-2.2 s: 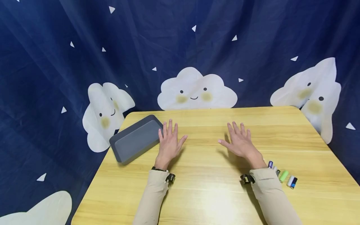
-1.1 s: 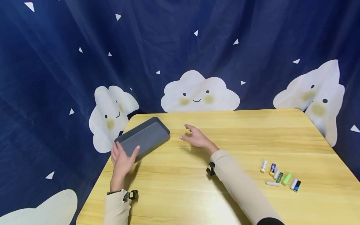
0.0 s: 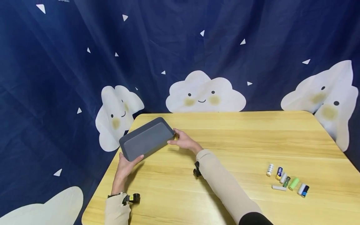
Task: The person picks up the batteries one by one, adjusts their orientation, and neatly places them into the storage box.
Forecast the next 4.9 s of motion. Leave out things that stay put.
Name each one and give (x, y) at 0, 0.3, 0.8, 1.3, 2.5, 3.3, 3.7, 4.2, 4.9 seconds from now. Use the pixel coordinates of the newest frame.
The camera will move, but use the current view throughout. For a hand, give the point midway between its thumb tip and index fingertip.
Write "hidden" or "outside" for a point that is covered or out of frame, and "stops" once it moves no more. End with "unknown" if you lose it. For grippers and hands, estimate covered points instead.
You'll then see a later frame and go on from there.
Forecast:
dark gray rectangular storage tray: (147, 139) (150, 140) (154, 140) (160, 139) (182, 134) (198, 133) (204, 133) (209, 135) (211, 135)
left hand: (128, 154) (134, 154) (137, 154) (142, 152) (163, 144) (179, 140) (185, 140) (191, 141) (190, 141)
right hand: (169, 135) (168, 139) (170, 139) (175, 140) (199, 137) (217, 137) (222, 138) (227, 140) (230, 142)

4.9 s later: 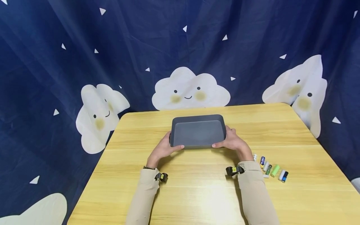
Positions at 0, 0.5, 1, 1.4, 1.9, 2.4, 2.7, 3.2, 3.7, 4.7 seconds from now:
right hand: (216, 137) (216, 136) (217, 137) (220, 139) (219, 139) (218, 140) (218, 141) (226, 133) (242, 133) (253, 160)

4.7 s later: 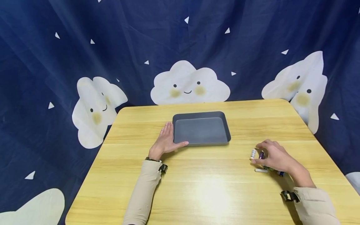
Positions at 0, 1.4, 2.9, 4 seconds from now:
white battery with printed label: (253, 154) (252, 154) (231, 139) (205, 126)
right hand: (253, 156) (251, 158) (231, 141) (205, 129)

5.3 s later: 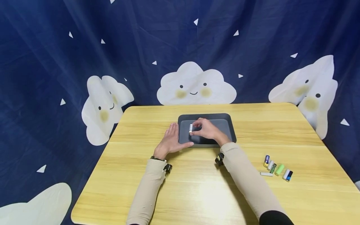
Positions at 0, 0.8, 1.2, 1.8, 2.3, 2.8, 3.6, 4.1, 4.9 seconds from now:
white battery with printed label: (191, 129) (187, 131) (184, 132) (182, 132) stops
right hand: (190, 130) (186, 134) (183, 134) (180, 133) (180, 133) (185, 129) (215, 124) (245, 133) (263, 157)

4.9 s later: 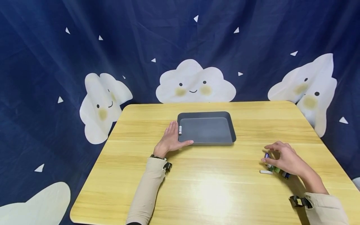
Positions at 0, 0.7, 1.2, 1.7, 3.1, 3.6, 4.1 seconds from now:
blue and yellow battery: (267, 157) (266, 159) (266, 157) (258, 149) (234, 139) (224, 134) (213, 129)
right hand: (263, 156) (264, 162) (264, 161) (257, 151) (233, 141) (223, 136) (211, 131)

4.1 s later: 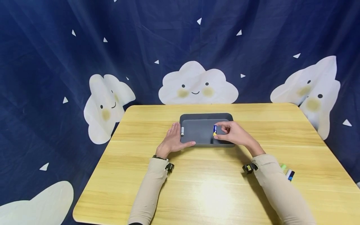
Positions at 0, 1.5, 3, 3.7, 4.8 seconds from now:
blue and yellow battery: (215, 131) (192, 131) (185, 132) stops
right hand: (214, 132) (190, 133) (184, 131) (184, 132) (187, 126)

